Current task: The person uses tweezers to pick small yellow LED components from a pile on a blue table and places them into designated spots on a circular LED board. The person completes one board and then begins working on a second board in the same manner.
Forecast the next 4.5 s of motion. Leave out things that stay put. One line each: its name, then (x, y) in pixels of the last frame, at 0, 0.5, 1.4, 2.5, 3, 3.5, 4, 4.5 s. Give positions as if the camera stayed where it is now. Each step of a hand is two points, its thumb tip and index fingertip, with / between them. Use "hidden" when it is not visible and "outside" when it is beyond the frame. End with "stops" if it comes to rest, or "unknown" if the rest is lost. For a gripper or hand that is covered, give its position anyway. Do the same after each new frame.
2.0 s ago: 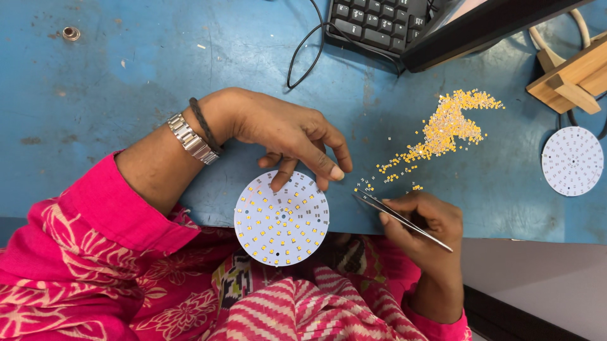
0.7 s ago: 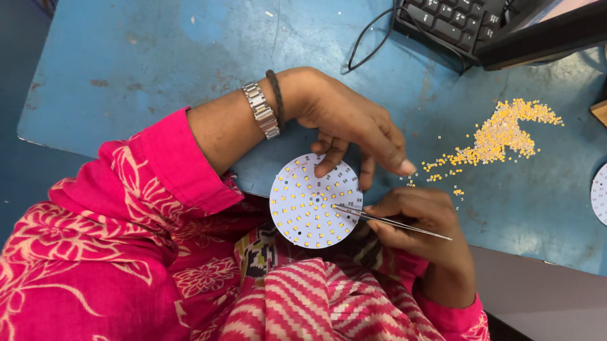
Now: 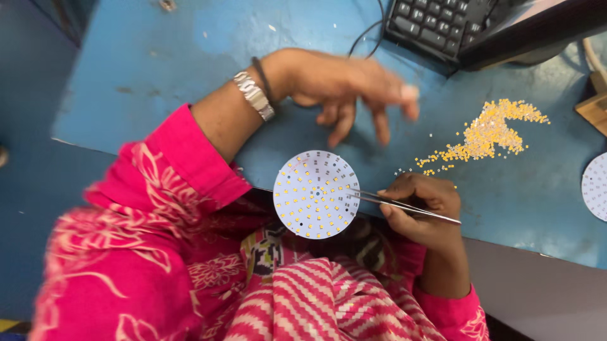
metal tweezers: (406, 207) (453, 157) (436, 163) (526, 194) (451, 246) (440, 257) (455, 235) (451, 235)
round white board with yellow LEDs: (317, 194) (317, 194) (287, 145) (358, 146) (359, 164) (347, 174) stops
left hand: (423, 95)/(418, 116) (297, 247)/(310, 233) (228, 158)/(243, 141) (358, 87)/(344, 92) (367, 107)/(369, 112) (374, 129)/(379, 129) (376, 133)/(379, 128) (377, 134)/(378, 128)
right hand: (383, 203)/(390, 199) (450, 149)/(449, 134) (413, 166)/(425, 139) (532, 187)/(523, 151) (427, 231)/(430, 215) (420, 239)/(432, 235) (436, 213)/(444, 210) (432, 214)/(443, 212)

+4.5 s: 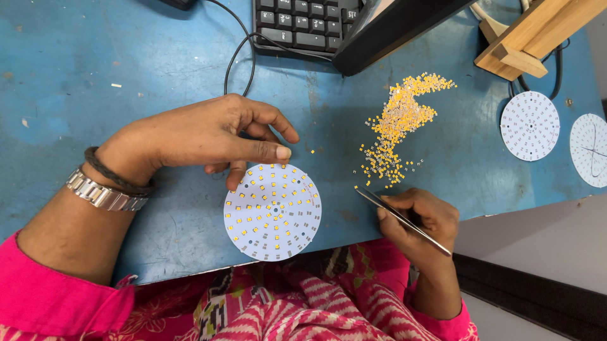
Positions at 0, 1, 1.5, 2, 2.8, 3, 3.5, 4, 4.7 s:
metal tweezers: (404, 221) (361, 246) (361, 221) (401, 220) (407, 199) (409, 196) (366, 181) (361, 182) (361, 178)
round white board with yellow LEDs: (272, 211) (272, 211) (272, 211) (272, 211) (279, 198) (281, 215) stops
tiny yellow LED chip: (356, 187) (305, 218) (302, 211) hidden hidden hidden hidden hidden hidden
left hand: (290, 157)/(296, 142) (298, 158)/(307, 146) (298, 156)/(308, 146) (282, 162)/(294, 147) (223, 105)/(245, 86) (241, 119)/(263, 103) (257, 155)/(280, 139) (256, 162)/(282, 143) (254, 161)/(279, 142)
right hand: (381, 206)/(390, 200) (334, 235)/(342, 228) (334, 220)/(340, 211) (375, 205)/(381, 201) (406, 191)/(404, 203) (405, 187)/(401, 198) (345, 171)/(348, 165) (342, 169)/(348, 163) (342, 164)/(349, 158)

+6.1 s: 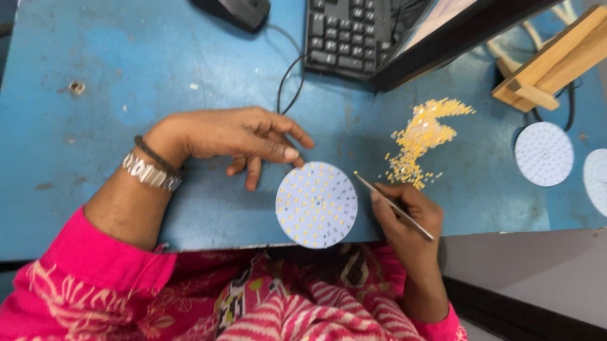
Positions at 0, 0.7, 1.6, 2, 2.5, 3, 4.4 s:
metal tweezers: (395, 207) (366, 270) (406, 235) (405, 238) (388, 257) (371, 272) (416, 231)
tiny yellow LED chip: (356, 172) (328, 226) hidden hidden hidden hidden hidden
left hand: (291, 157)/(310, 145) (289, 156)/(307, 145) (276, 163)/(303, 151) (279, 163)/(302, 151) (274, 161)/(303, 148) (282, 159)/(302, 148) (272, 161)/(300, 150)
right hand: (376, 193)/(380, 186) (346, 249)/(352, 245) (390, 215)/(400, 215) (389, 218)/(400, 216) (369, 237)/(377, 235) (349, 255)/(358, 251) (401, 211)/(407, 210)

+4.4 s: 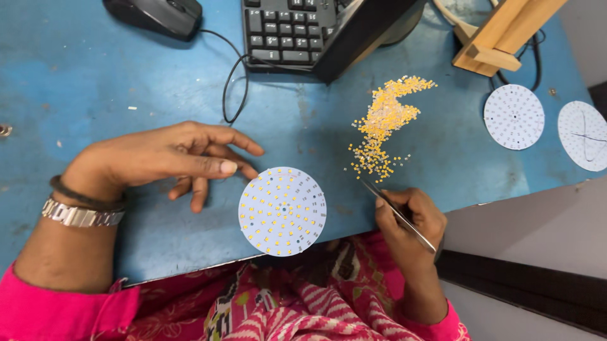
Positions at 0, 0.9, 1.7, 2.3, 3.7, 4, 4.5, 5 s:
metal tweezers: (398, 215) (394, 210) (353, 288) (415, 224) (397, 221) (386, 238) (355, 275) (402, 241)
left hand: (230, 170)/(264, 153) (228, 168)/(263, 157) (235, 162)/(264, 149) (224, 173)/(261, 156) (219, 175)/(258, 159) (224, 173)/(262, 155) stops
right hand: (381, 196)/(387, 195) (377, 195)/(387, 191) (331, 266)/(342, 266) (397, 202)/(403, 202) (381, 203)/(392, 201) (365, 223)/(371, 218) (331, 256)/(342, 256) (381, 220)/(391, 217)

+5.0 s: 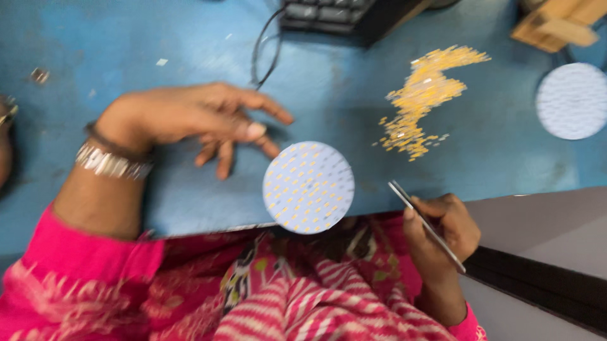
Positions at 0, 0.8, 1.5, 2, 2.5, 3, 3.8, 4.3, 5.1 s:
metal tweezers: (427, 226) (433, 215) (391, 258) (378, 264) (454, 206) (447, 201) (401, 236) (467, 180) (425, 208)
left hand: (254, 135)/(290, 120) (244, 143)/(279, 131) (254, 138)/(286, 125) (255, 137)/(286, 123) (243, 143)/(278, 130) (232, 146)/(261, 131) (255, 139)/(288, 124) (252, 138)/(289, 125) (256, 140)/(290, 128)
right hand: (406, 203)/(417, 201) (415, 193)/(425, 191) (365, 242)/(375, 237) (355, 242)/(364, 242) (438, 185)/(446, 184) (432, 181)/(440, 179) (371, 227)/(378, 219) (452, 156)/(458, 157) (403, 190)/(410, 187)

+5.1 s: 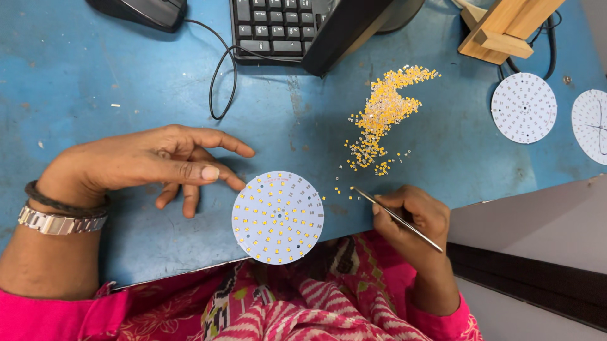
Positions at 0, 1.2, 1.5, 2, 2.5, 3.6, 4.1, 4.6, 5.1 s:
metal tweezers: (398, 220) (416, 241) (414, 238) (387, 242) (385, 242) (380, 223) (376, 221) (378, 216) (385, 231)
right hand: (376, 203)/(383, 200) (391, 225)/(401, 219) (391, 224)/(399, 219) (357, 242)/(366, 233) (354, 240)/(361, 227) (356, 215)/(362, 205) (353, 215)/(359, 203) (355, 212)/(359, 200) (358, 232)/(364, 222)

